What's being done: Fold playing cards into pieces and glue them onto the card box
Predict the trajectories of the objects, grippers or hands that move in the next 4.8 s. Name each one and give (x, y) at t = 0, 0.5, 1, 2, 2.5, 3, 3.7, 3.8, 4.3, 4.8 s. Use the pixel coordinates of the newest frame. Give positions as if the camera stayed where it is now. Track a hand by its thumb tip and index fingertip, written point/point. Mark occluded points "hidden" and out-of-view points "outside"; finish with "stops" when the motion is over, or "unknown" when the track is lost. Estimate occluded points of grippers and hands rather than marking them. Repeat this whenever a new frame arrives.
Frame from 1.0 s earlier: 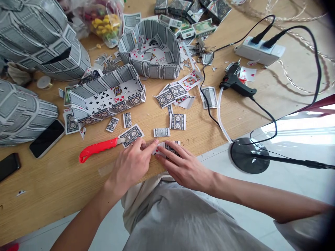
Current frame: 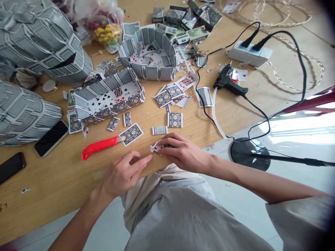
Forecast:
folded playing card piece: (161, 147) (160, 147) (159, 147) (158, 148) (163, 155) (163, 155) (163, 156) (164, 156) (162, 155) (161, 154)
clear plastic ruler: (107, 166) (106, 167) (105, 164) (99, 171) (100, 182) (103, 185) (105, 190) (105, 190) (98, 190) (68, 188)
left hand: (140, 164)/(150, 156) (142, 163)/(157, 156) (142, 161)/(156, 155) (137, 163)/(149, 155) (143, 161)/(151, 153) (142, 160)/(151, 150) (141, 163)/(151, 151) (142, 164)/(151, 151) (136, 162)/(138, 151) (108, 164)/(105, 156)
right hand: (164, 155)/(156, 154) (164, 153)/(158, 154) (163, 153)/(160, 155) (161, 152)/(159, 154) (158, 148)/(157, 145) (161, 145)/(158, 146) (160, 146)/(158, 147) (160, 146)/(158, 147) (160, 145)/(158, 148) (157, 146)/(162, 145)

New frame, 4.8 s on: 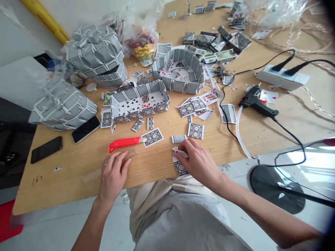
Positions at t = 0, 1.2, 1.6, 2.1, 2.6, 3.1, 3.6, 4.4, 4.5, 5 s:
folded playing card piece: (180, 161) (159, 134) (155, 120) (149, 121) (149, 123) (148, 121) (150, 125) (150, 126) (151, 125) (153, 127)
clear plastic ruler: (96, 174) (101, 162) stops
left hand: (129, 160)/(128, 152) (148, 125)/(143, 134) (143, 123)/(141, 129) (144, 125)/(141, 132) (142, 124)/(145, 119) (142, 124)/(150, 116) (147, 127)/(153, 118) (147, 127)/(151, 119) (145, 126)/(149, 118) (140, 122)/(140, 117)
right hand: (176, 152)/(181, 153) (149, 132)/(151, 132) (153, 121)/(152, 120) (156, 111)/(140, 115) (149, 123)/(149, 116) (149, 132)/(146, 114) (150, 131)/(145, 116) (151, 125)/(146, 120) (152, 121)/(147, 121) (153, 118)/(147, 124)

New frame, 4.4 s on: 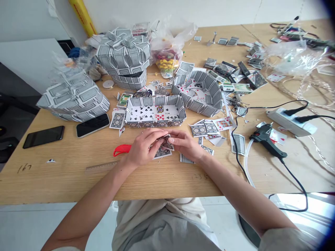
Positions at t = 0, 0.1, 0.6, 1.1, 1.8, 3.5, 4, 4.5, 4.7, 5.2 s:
folded playing card piece: (165, 140) (167, 140) (168, 141) (175, 136) (173, 137) (173, 133) (172, 129) (183, 126) (185, 129) (184, 133)
black hot glue gun: (264, 137) (264, 137) (264, 137) (264, 137) (264, 137) (153, 119) (136, 120) (136, 130) (138, 131) (145, 140)
left hand: (161, 140)/(169, 134) (160, 138)/(166, 132) (156, 133)/(156, 128) (156, 135)/(153, 139) (158, 138)/(152, 145) (158, 137)/(158, 127) (137, 125)/(143, 122) (144, 128)/(150, 136) (146, 132)/(153, 142) (154, 141)/(156, 147)
right hand: (168, 139)/(161, 132) (170, 137)/(163, 134) (170, 133)/(162, 136) (173, 123)/(166, 131) (172, 127)/(164, 134) (150, 140)/(160, 132) (170, 115)/(158, 121) (184, 114)/(171, 124) (187, 117)/(173, 125) (190, 119)/(172, 131)

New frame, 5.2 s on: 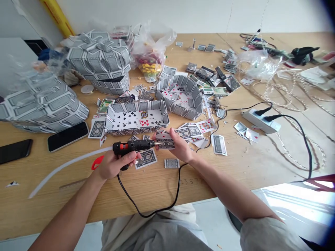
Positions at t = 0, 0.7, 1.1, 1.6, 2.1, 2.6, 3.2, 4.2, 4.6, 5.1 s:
folded playing card piece: (165, 141) (158, 145) (151, 155) (156, 148) (153, 151) (151, 152) (149, 151) (158, 147) (155, 158) (153, 159)
black hot glue gun: (131, 147) (116, 130) (111, 133) (107, 136) (117, 138) (126, 145) (129, 147) (113, 145) (123, 136) (119, 136)
left hand: (135, 152)/(140, 157) (115, 134)/(129, 138) (119, 138)/(126, 139) (120, 143)/(124, 144) (139, 150)/(136, 147) (142, 150)/(146, 149) (142, 149)/(140, 146) (120, 150)/(123, 147) (145, 152)/(137, 144) (144, 148)/(133, 147)
right hand: (169, 127)/(155, 139) (160, 135)/(152, 142) (161, 155)/(144, 147) (164, 148)/(147, 145) (159, 153)/(146, 145) (155, 158)/(142, 149) (151, 165)/(145, 150) (162, 150)/(150, 141) (159, 158)/(144, 158) (158, 157)/(141, 161)

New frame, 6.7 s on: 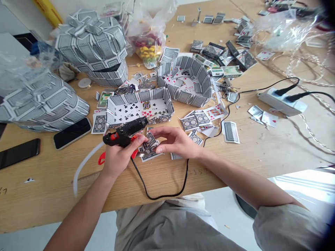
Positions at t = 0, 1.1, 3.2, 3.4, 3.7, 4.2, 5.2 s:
folded playing card piece: (150, 144) (158, 136) (158, 61) (160, 74) (166, 123) (167, 132) (150, 150)
black hot glue gun: (126, 132) (110, 123) (126, 136) (122, 133) (114, 131) (128, 140) (121, 127)
left hand: (143, 136)/(142, 137) (120, 127)/(126, 134) (130, 143)/(135, 148) (128, 143)/(134, 145) (122, 139)/(130, 141) (133, 148)/(132, 147) (143, 140)/(138, 143)
right hand: (155, 155)/(147, 134) (164, 135)/(150, 127) (156, 71)/(154, 65) (152, 64)/(153, 71) (163, 104)/(149, 123) (170, 118)/(157, 138) (150, 144)/(140, 154)

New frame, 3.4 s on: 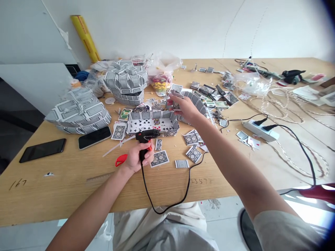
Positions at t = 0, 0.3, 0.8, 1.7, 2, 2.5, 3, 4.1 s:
folded playing card piece: (173, 102) (177, 133) (177, 140) (164, 153) (163, 153) (168, 151) (175, 141) (174, 142)
black hot glue gun: (146, 137) (141, 135) (147, 144) (145, 133) (147, 135) (140, 134) (148, 151) (154, 151)
left hand: (151, 143)/(151, 148) (147, 140)/(149, 144) (151, 150)/(148, 150) (159, 144)/(155, 147) (160, 145)/(156, 149) (150, 140)/(151, 143) (152, 157)/(151, 150) (154, 153)/(153, 150)
right hand: (169, 96)/(168, 100) (176, 120)/(164, 133) (179, 130)/(168, 145) (164, 148)/(154, 156) (163, 151)/(157, 159) (169, 154)/(159, 154) (176, 143)/(167, 143) (174, 145)/(166, 142)

